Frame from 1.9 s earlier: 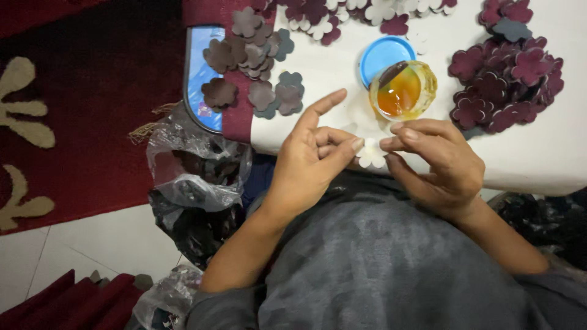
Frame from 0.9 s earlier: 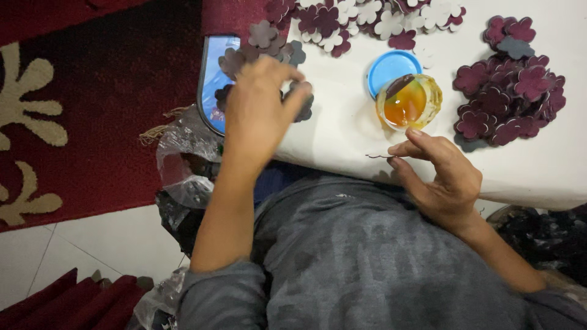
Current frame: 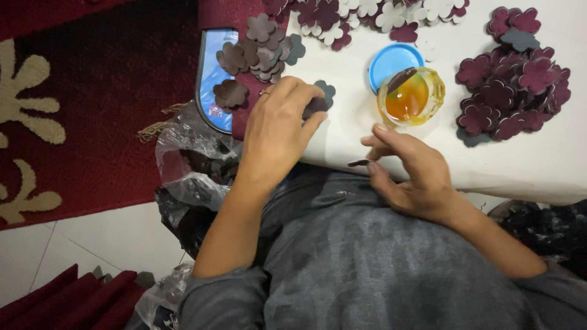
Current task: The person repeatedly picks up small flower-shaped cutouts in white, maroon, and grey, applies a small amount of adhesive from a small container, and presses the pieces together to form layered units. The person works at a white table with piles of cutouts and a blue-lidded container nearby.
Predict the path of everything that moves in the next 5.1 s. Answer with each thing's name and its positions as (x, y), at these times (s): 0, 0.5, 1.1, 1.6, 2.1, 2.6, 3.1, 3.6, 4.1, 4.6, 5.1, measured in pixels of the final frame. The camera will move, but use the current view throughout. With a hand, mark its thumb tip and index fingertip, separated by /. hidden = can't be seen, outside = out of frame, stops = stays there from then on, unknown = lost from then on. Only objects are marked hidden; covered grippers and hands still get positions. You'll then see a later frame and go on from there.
small maroon flower cutout with white back: (360, 163) (331, 136) (328, 128) (328, 128) (329, 134) (334, 146) (365, 168) (373, 157) (370, 158) (366, 156) (359, 150)
brown flower cutout with grey back: (315, 105) (320, 111) (320, 108) (312, 108) (288, 95) (313, 109) (353, 143) (369, 153) (368, 154) (366, 154) (360, 147)
left hand: (323, 118)/(318, 96) (323, 116)/(314, 102) (319, 107)/(320, 95) (309, 93)/(309, 87) (274, 92)/(269, 86) (303, 107)/(296, 97) (338, 140)/(340, 121) (353, 153)/(361, 126) (344, 151)/(353, 122) (349, 152)/(350, 121) (351, 149)/(341, 113)
right hand: (372, 163)/(378, 125) (341, 136)/(339, 83) (337, 129)/(336, 77) (338, 126)/(335, 73) (337, 133)/(340, 76) (345, 143)/(351, 88) (379, 167)/(407, 88) (391, 159)/(417, 92) (385, 157)/(410, 91) (381, 155)/(405, 92) (390, 149)/(415, 92)

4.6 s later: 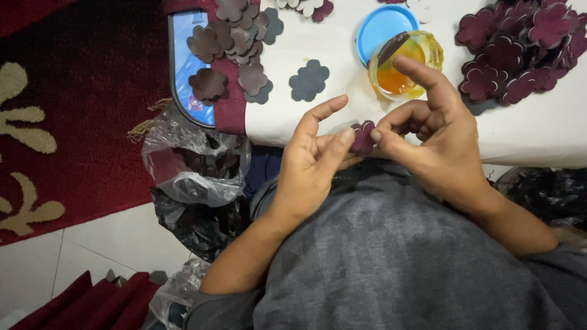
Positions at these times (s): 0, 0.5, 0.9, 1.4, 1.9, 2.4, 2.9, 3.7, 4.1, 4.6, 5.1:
small maroon flower cutout with white back: (363, 138) (356, 131) (358, 130) (360, 132) (359, 132) (364, 134) (362, 135) (371, 135) (370, 140) (529, 47) hidden
brown flower cutout with grey back: (362, 137) (355, 130) (357, 129) (359, 132) (358, 131) (362, 133) (361, 134) (369, 135) (369, 139) (530, 47) hidden
left hand: (345, 135)/(343, 100) (347, 132)/(334, 93) (350, 132)/(335, 91) (354, 136)/(331, 90) (353, 136)/(328, 91) (339, 128)/(328, 89) (355, 141)/(330, 88) (345, 128)/(331, 86) (366, 148)/(341, 90) (301, 94)/(288, 66) (302, 87)/(291, 63)
right hand: (379, 134)/(401, 62) (389, 127)/(412, 61) (373, 135)/(388, 69) (374, 134)/(391, 66) (372, 136)/(391, 67) (377, 132)/(392, 65) (379, 132)/(388, 71) (384, 131)/(392, 79) (385, 139)/(392, 84) (526, 64)/(557, 42) (567, 71)/outside

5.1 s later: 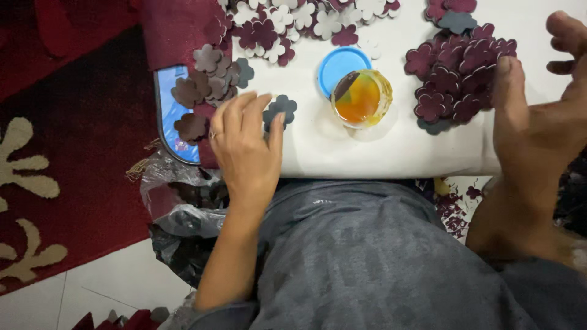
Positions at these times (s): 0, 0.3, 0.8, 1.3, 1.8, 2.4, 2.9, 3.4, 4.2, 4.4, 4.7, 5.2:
grey flower cutout with brown reverse: (275, 116) (275, 116) (275, 116) (275, 116) (275, 116) (275, 116) (275, 116) (275, 116) (281, 113) (281, 113) (277, 116) (325, 156)
small maroon flower cutout with white back: hidden hidden (275, 46) (289, 91) (316, 139) (336, 150) (335, 151) (344, 165) (337, 165) (335, 166) (336, 167) (351, 175)
left hand: (281, 119)/(268, 99) (281, 61)/(266, 35) (272, 39)/(264, 30) (283, 98)/(276, 85) (305, 142)/(289, 106) (321, 155)/(309, 111) (319, 154)/(306, 110) (321, 156)/(311, 122) (287, 126)/(279, 118) (292, 132)/(282, 117) (284, 125)/(276, 115) (303, 147)/(324, 136)
right hand: (514, 86)/(543, 53) (405, 98)/(417, 77) (354, 131)/(368, 98) (362, 151)/(378, 109) (370, 186)/(382, 153) (357, 159)/(336, 156) (382, 154)/(366, 146) (364, 163)/(368, 127) (352, 164)/(348, 130) (350, 167)/(345, 133) (352, 168)/(348, 133) (368, 175)/(363, 126)

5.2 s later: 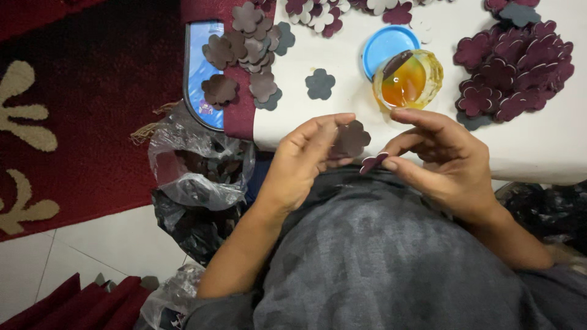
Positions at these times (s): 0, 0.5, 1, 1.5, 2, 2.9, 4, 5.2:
grey flower cutout with brown reverse: (350, 139) (365, 149) (364, 153) (364, 152) (362, 149) (357, 147) (359, 148) hidden
small maroon flower cutout with white back: (373, 163) (368, 151) (367, 153) (365, 152) (362, 150) (358, 148) (360, 150) hidden
left hand: (328, 129)/(349, 121) (351, 144)/(367, 134) (345, 143)/(357, 116) (334, 138)/(349, 113) (359, 158)/(346, 110) (353, 150)/(340, 107) (358, 157)/(331, 103) (318, 39)/(314, 12)
right hand: (392, 165)/(395, 114) (382, 152)/(390, 99) (379, 153)/(384, 99) (376, 152)/(383, 99) (372, 150)/(381, 98) (377, 149)/(383, 99) (387, 141)/(393, 96) (531, 83)/(586, 44)

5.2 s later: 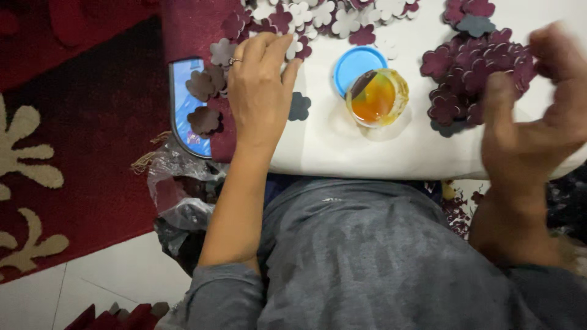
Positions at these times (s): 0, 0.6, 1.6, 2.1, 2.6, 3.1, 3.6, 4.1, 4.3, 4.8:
grey flower cutout with brown reverse: (297, 106) (297, 106) (297, 106) (297, 106) (297, 106) (297, 106) (300, 105) (327, 130) (331, 137) (350, 153)
small maroon flower cutout with white back: (293, 46) (297, 76) (332, 134) (347, 144) (347, 147) (356, 165) (357, 160) (359, 168) (363, 170) (356, 157)
left hand: (297, 62)/(289, 39) (284, 81)/(285, 73) (323, 143)/(312, 107) (336, 155)/(325, 111) (334, 154)/(318, 109) (342, 162)/(335, 120) (313, 118)/(301, 101) (311, 126)/(326, 111) (302, 134)/(328, 123) (337, 152)/(353, 140)
right hand: (501, 85)/(544, 46) (358, 132)/(373, 101) (381, 176)/(384, 153) (370, 156)/(348, 147) (374, 153)/(356, 149) (369, 163)/(373, 129) (371, 159)/(378, 125) (376, 168)/(381, 126) (380, 169)/(383, 125) (374, 154)/(376, 110)

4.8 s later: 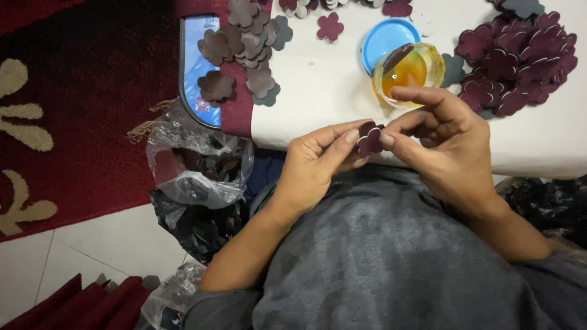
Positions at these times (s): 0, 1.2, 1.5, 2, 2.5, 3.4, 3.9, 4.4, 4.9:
grey flower cutout with brown reverse: (368, 136) (367, 137) (361, 135) (363, 141) (361, 140) (367, 141) (371, 146) (484, 115) hidden
small maroon flower cutout with white back: (371, 141) (368, 139) (362, 137) (363, 143) (362, 141) (367, 143) (370, 148) (483, 114) hidden
left hand: (351, 134)/(367, 124) (353, 141)/(367, 128) (355, 138)/(363, 124) (357, 142)/(366, 131) (358, 143)/(357, 118) (360, 145)/(358, 115) (363, 157)/(359, 114) (351, 145)/(346, 103) (315, 53)/(312, 29)
right hand: (390, 139)/(398, 92) (380, 133)/(393, 86) (384, 129)/(398, 85) (380, 140)/(387, 94) (387, 140)/(393, 95) (381, 144)/(386, 97) (377, 153)/(385, 104) (498, 122)/(539, 84) (549, 118)/outside

